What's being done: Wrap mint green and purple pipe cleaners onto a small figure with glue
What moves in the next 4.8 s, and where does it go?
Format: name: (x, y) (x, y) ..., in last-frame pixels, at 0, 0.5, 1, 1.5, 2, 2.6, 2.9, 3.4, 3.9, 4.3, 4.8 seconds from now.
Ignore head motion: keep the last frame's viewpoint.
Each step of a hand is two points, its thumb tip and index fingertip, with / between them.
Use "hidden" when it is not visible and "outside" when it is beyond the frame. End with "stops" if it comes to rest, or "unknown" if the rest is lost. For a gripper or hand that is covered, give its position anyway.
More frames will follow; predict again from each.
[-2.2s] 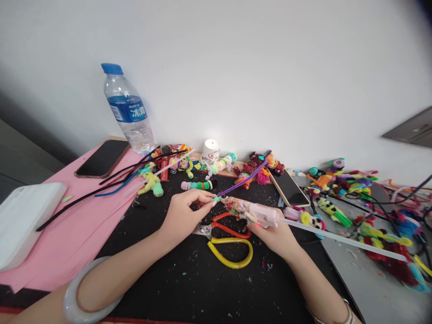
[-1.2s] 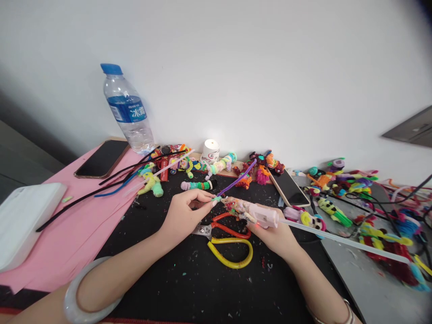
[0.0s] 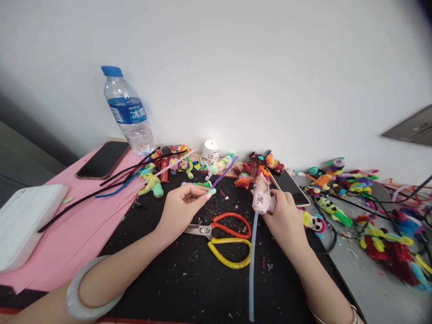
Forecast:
small mint green figure with purple pipe cleaner: (212, 190) (227, 211) (228, 215) (225, 211) (225, 211) (229, 216) stops
left hand: (211, 195)/(206, 197) (218, 215)/(219, 223) (221, 217)/(220, 225) (224, 215)/(218, 216) (225, 212)/(219, 214) (228, 216)/(221, 218) (229, 220)/(221, 222) stops
right hand: (267, 207)/(268, 193) (257, 207)/(253, 197) (247, 215)/(245, 217) (244, 222)/(244, 229) (240, 225)/(237, 232) (238, 226)/(237, 233) (238, 227)/(236, 234) (240, 224)/(236, 226) (239, 224)/(235, 227) (239, 222)/(237, 228) (239, 221)/(238, 231)

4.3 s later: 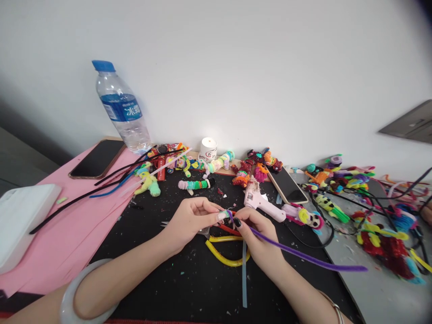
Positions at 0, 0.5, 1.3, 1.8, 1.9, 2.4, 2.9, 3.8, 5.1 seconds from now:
left hand: (225, 217)/(218, 217) (225, 218)/(217, 218) (224, 219)/(217, 219) (225, 218)/(217, 218) (226, 217)/(217, 219) (225, 220)/(216, 221) (226, 220)/(221, 217) (227, 219)/(227, 214) (228, 220)/(222, 217)
right hand: (236, 220)/(234, 226) (237, 219)/(236, 229) (236, 221)/(235, 231) (237, 219)/(236, 228) (237, 220)/(236, 229) (237, 222)/(235, 228) (241, 218)/(239, 225) (247, 218)/(243, 223) (238, 222)/(234, 221)

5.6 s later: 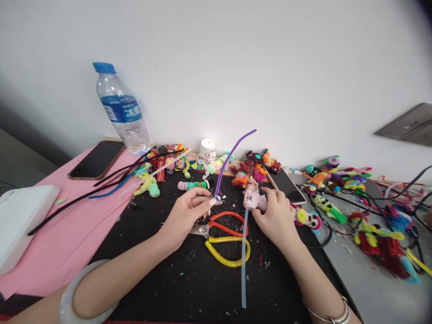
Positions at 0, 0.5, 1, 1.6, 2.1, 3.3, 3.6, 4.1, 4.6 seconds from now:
pink hot glue gun: (254, 198) (258, 191) (259, 211) (253, 211) stops
small mint green figure with purple pipe cleaner: (216, 198) (214, 196) (215, 195) (216, 193) (217, 194) (215, 192) (213, 188) (217, 194) (218, 194)
left hand: (215, 200)/(212, 198) (214, 197)/(212, 192) (212, 200)/(207, 198) (212, 199)/(210, 196) (213, 201)/(211, 199) (212, 198)/(208, 196) (208, 194)/(206, 192) (212, 202)/(209, 200) (211, 202)/(210, 201)
right hand: (259, 207)/(263, 190) (258, 203)/(261, 188) (249, 217)/(252, 220) (243, 216)/(250, 222) (243, 217)/(248, 222) (244, 218)/(250, 223) (244, 214)/(255, 222) (244, 217)/(254, 224) (243, 215)/(251, 223)

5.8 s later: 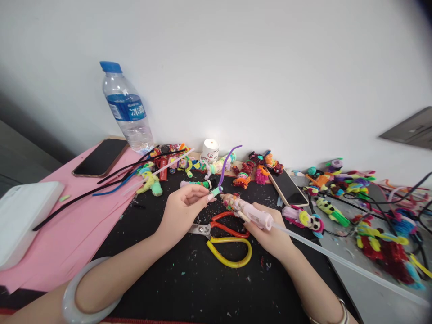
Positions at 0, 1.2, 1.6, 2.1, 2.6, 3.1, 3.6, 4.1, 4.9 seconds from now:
pink hot glue gun: (251, 212) (255, 200) (259, 202) stops
small mint green figure with purple pipe cleaner: (217, 191) (223, 197) (230, 216) (228, 217) (226, 213) (225, 210) (227, 211) (228, 213) (230, 213)
left hand: (213, 197)/(208, 194) (215, 203)/(213, 202) (223, 220)/(228, 220) (221, 222)/(230, 219) (221, 216)/(229, 213) (225, 214)/(227, 207) (224, 216)/(227, 208) (221, 219)/(230, 213) (229, 217)/(228, 212)
right hand: (244, 220)/(252, 225) (264, 206)/(267, 189) (249, 211)/(247, 212) (244, 218)/(241, 220) (242, 221)/(237, 222) (242, 223)/(235, 224) (243, 219)/(241, 219) (240, 222)/(235, 225) (240, 223)/(238, 229)

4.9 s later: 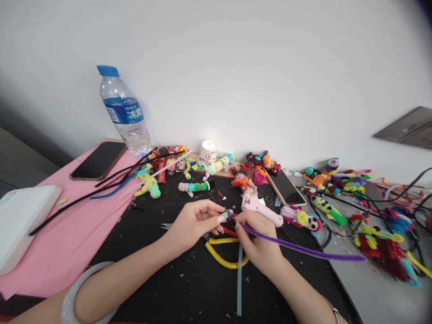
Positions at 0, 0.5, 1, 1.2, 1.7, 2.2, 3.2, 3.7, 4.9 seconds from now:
small mint green figure with purple pipe cleaner: (227, 214) (228, 215) (226, 217) (225, 218) (226, 219) (227, 220) (226, 224) (226, 225) (226, 231)
left hand: (227, 218)/(226, 213) (227, 218)/(225, 209) (227, 221)/(226, 212) (228, 223)/(226, 213) (228, 224)/(224, 214) (227, 224)/(224, 219) (228, 219)/(225, 219) (227, 219)/(224, 220) (228, 224)/(226, 225)
right hand: (238, 223)/(235, 229) (239, 223)/(236, 227) (238, 226)/(234, 228) (241, 227)/(241, 237) (242, 226)/(240, 235) (235, 224)/(235, 233) (237, 228)/(237, 238) (241, 223)/(238, 233) (239, 225)/(234, 229)

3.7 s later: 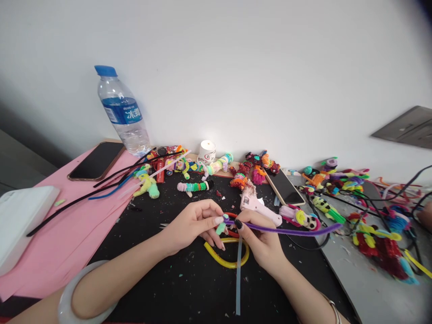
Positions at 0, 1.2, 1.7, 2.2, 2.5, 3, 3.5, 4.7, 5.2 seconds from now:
small mint green figure with purple pipe cleaner: (224, 224) (224, 230) (226, 219) (225, 218) (225, 218) (225, 222) (222, 215) (226, 230) (215, 204)
left hand: (226, 218)/(222, 219) (226, 223)/(225, 224) (226, 216)/(221, 214) (225, 222)/(220, 216) (226, 221)/(220, 214) (228, 229)/(224, 221) (223, 219)/(217, 214) (228, 231)/(221, 230) (216, 205)/(209, 204)
right hand: (239, 223)/(236, 232) (237, 224)/(233, 229) (238, 221)/(236, 228) (236, 221)/(234, 229) (238, 223)/(234, 226) (237, 220)/(231, 223) (236, 221)/(235, 223) (237, 218)/(238, 222) (257, 210)/(257, 192)

